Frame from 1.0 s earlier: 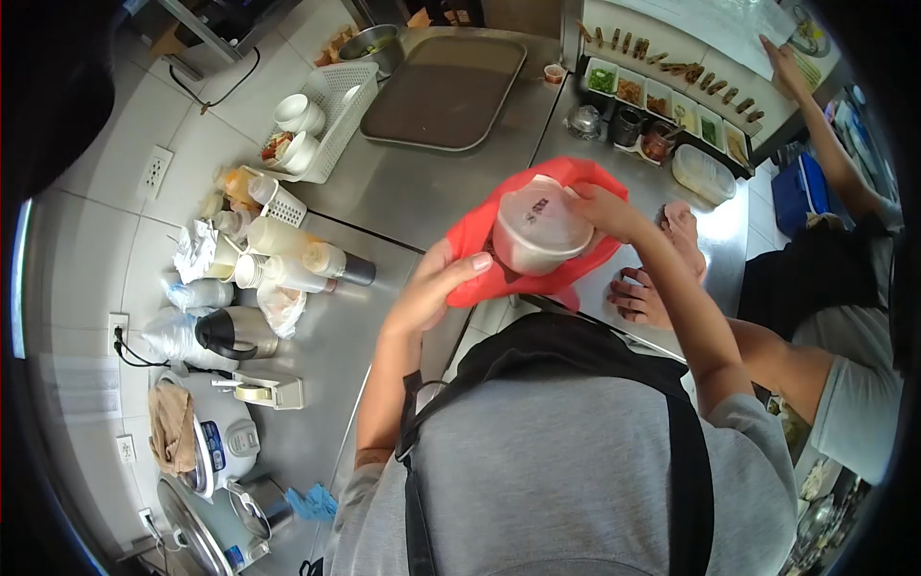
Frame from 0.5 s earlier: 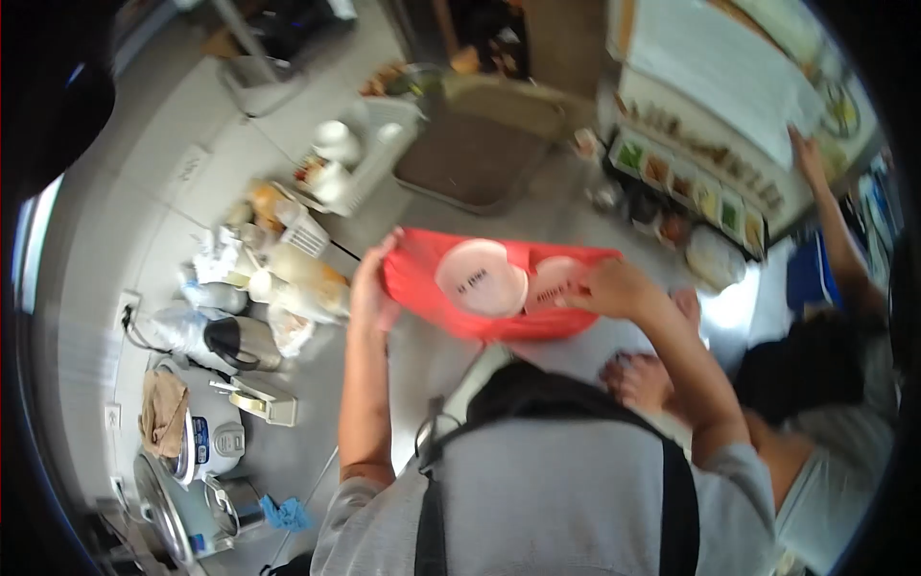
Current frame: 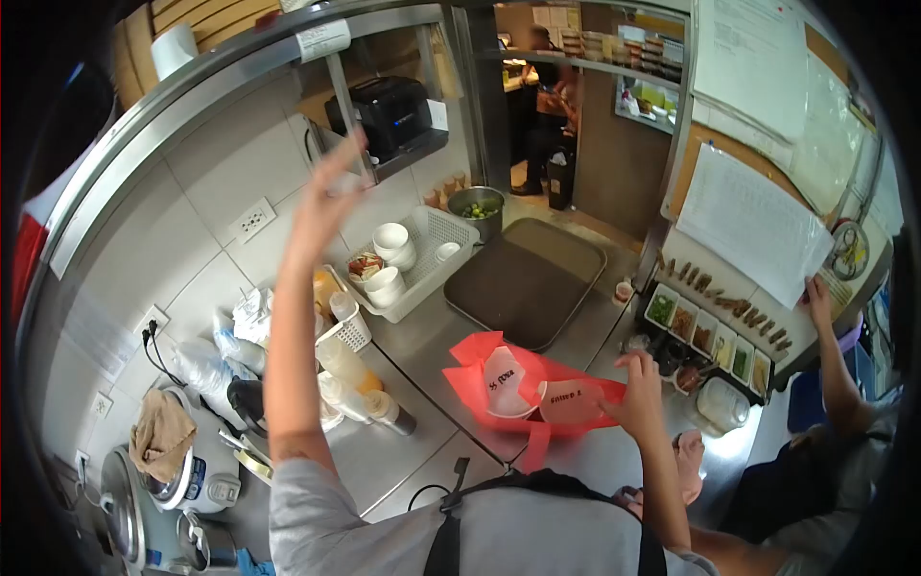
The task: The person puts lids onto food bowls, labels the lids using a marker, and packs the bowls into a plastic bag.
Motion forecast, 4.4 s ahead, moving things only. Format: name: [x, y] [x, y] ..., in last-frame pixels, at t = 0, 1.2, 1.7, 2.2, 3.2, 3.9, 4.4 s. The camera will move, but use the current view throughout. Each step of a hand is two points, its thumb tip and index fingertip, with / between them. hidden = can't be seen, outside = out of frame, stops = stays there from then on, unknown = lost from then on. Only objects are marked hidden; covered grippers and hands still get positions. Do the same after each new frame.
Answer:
red plastic bag: [530, 399] [548, 400] [538, 275] [542, 244] stops
white bowl with labeled lid: [509, 383] [509, 383] [521, 251] [530, 219] hidden hidden hidden
left hand: [369, 193]/[351, 156] [482, 351]/[502, 315] [483, 177]/[486, 174] [523, 319]/[516, 302] [665, 539]/[642, 552] [506, 531]/[508, 535] [464, 566]/[462, 565]
right hand: [610, 393]/[624, 373] [647, 376]/[635, 368] [604, 191]/[597, 197] [599, 348]/[620, 315] [576, 435]/[570, 423] outside outside

